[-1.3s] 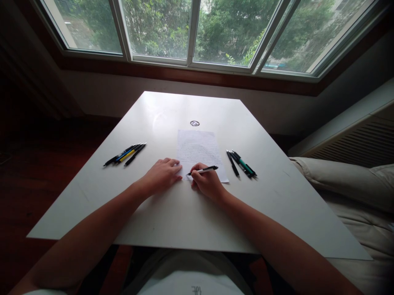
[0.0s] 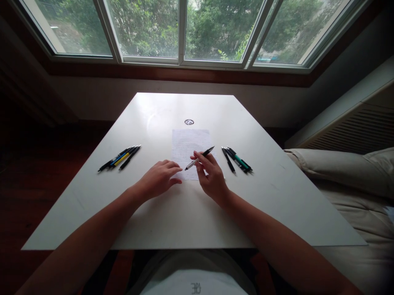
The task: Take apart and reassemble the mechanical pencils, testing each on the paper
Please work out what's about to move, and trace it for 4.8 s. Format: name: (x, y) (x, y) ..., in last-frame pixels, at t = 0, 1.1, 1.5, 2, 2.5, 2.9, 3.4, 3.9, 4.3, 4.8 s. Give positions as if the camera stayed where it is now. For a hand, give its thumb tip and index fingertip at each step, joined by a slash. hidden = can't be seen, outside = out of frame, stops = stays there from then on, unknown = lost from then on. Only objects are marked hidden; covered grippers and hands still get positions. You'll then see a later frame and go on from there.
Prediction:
white and black pen: (199, 159) (243, 149) (245, 152) (248, 156) stops
black pen: (130, 158) (130, 158) (130, 158) (148, 158) (172, 157) (188, 161) (193, 174) (194, 168) stops
left hand: (180, 181)/(184, 171) (179, 181)/(182, 177) (179, 178)/(181, 176) (137, 152)/(131, 154) (171, 158)/(170, 160) (176, 162)/(176, 154) (179, 172)/(174, 180) (180, 169)/(182, 167) (182, 172)/(182, 169) (180, 171)/(179, 171)
right hand: (199, 166)/(193, 153) (242, 153)/(242, 149) (244, 152)/(242, 149) (209, 158)/(203, 154) (188, 177)/(185, 161) (198, 171)/(188, 165) (200, 176)/(196, 178) (198, 174)/(193, 169) stops

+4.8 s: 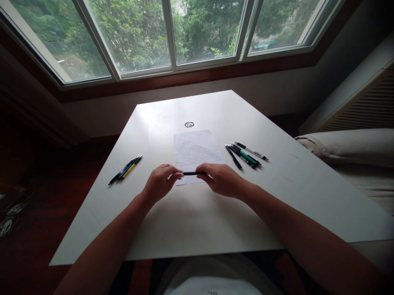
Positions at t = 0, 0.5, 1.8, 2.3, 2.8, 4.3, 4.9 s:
black pen: (195, 173) (198, 171) (206, 169) (206, 170) (221, 167) (225, 176) (189, 180)
thin pen refill: hidden hidden (200, 171) (203, 180) stops
right hand: (200, 176)/(197, 173) (203, 175)/(199, 171) (205, 174)/(208, 177) (203, 174)/(207, 173) (221, 172)/(221, 167) (217, 172)/(221, 174) (195, 180)/(192, 184)

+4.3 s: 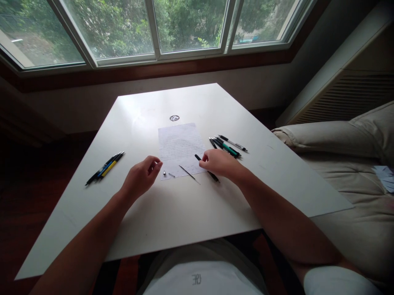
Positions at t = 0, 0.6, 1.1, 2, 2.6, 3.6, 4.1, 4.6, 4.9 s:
black pen: (207, 167) (170, 173) (162, 168) (166, 171) (162, 169) (152, 167) (158, 173) stops
thin pen refill: (189, 174) (188, 174) (188, 174) (183, 158) (176, 163) hidden hidden hidden hidden
small pen spring: (172, 175) (172, 175) (172, 175) (172, 175) (172, 175) (174, 175) (170, 166) hidden hidden
left hand: (162, 165)/(160, 165) (166, 171)/(169, 170) (165, 171)/(169, 164) (168, 174)/(171, 168) (166, 172)/(169, 167) (159, 163)/(162, 163) (165, 173)/(166, 170) (167, 176)/(169, 174) (169, 175)/(169, 169)
right hand: (200, 164)/(205, 166) (177, 172)/(175, 177) (195, 180)/(197, 181) (181, 163)/(181, 163) (181, 163)/(180, 160) (173, 175)/(174, 178) (177, 167)/(172, 166) (173, 172)/(168, 170) (170, 173)/(167, 166)

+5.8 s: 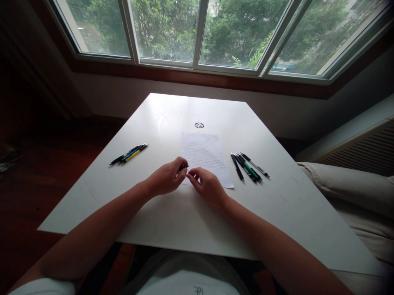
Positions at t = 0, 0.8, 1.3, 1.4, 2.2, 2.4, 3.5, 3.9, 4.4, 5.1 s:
black pen: (181, 169) (184, 174) (186, 178) (186, 176) (185, 176) (190, 171) (190, 175) (190, 174) (194, 166) (237, 163)
left hand: (186, 170)/(188, 168) (186, 178)/(194, 167) (185, 184)/(196, 170) (185, 184)/(195, 170) (189, 181)/(193, 169) (189, 175)/(189, 171) (189, 176)/(185, 176) (190, 176)/(188, 174) (188, 170)/(189, 166) (188, 178)/(191, 174)
right hand: (189, 177)/(189, 176) (194, 177)/(187, 173) (191, 177)/(194, 184) (190, 179)/(191, 181) (192, 176)/(191, 180) (196, 173)/(194, 173) (196, 177)/(196, 179) (195, 178)/(190, 172) (203, 169)/(200, 162) (260, 154)/(237, 171)

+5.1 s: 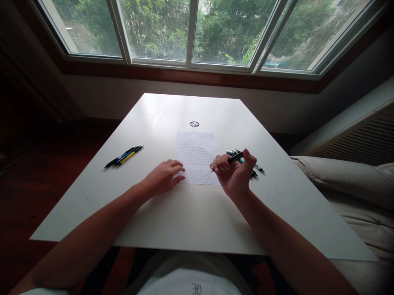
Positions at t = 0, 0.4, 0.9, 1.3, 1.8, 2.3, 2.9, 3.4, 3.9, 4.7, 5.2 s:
black pen: (230, 161) (228, 160) (205, 178) (205, 170) (205, 169) (208, 168) (208, 167) (212, 170) (210, 161) (233, 157) (236, 161)
left hand: (184, 178)/(187, 173) (184, 182)/(187, 175) (184, 181)/(186, 175) (184, 182)/(187, 175) (184, 181)/(187, 174) (184, 181)/(187, 174) (184, 181)/(188, 174) (184, 182)/(187, 174) (184, 182)/(188, 174) (182, 175)/(185, 170) (141, 150)/(138, 148)
right hand: (253, 150)/(231, 168) (220, 152)/(209, 156) (193, 173)/(191, 170) (193, 175)/(192, 175) (194, 176)/(191, 177) (196, 175)/(193, 176) (197, 175)/(194, 177) (202, 168)/(199, 165) (209, 162)/(203, 155) (228, 158)/(230, 154) (223, 156)/(223, 156)

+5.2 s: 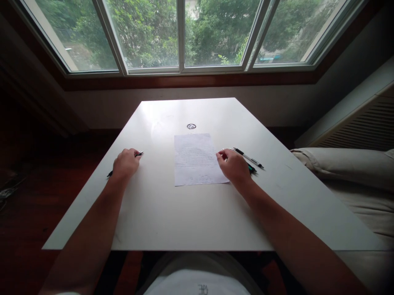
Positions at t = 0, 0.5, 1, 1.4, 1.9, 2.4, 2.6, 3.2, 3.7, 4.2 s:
yellow and black pen: (134, 160) (139, 156) (185, 169) (194, 169) (197, 172) (194, 173) (195, 173) (196, 175) (197, 173) (200, 170)
left hand: (141, 157)/(138, 155) (143, 160)/(138, 162) (180, 167)/(179, 167) (179, 169)/(179, 166) (184, 172)/(183, 172) (182, 176)/(181, 176) (182, 177)/(181, 172) (182, 178)/(181, 179) (180, 174)/(182, 176) (177, 170)/(179, 172)
right hand: (219, 155)/(219, 156) (203, 166)/(202, 168) (191, 180)/(188, 168) (196, 174)/(192, 172) (198, 174)/(198, 180) (197, 178)/(197, 178) (197, 178)/(196, 177) (198, 179)/(196, 178) (198, 178)/(198, 176) (200, 173)/(198, 172)

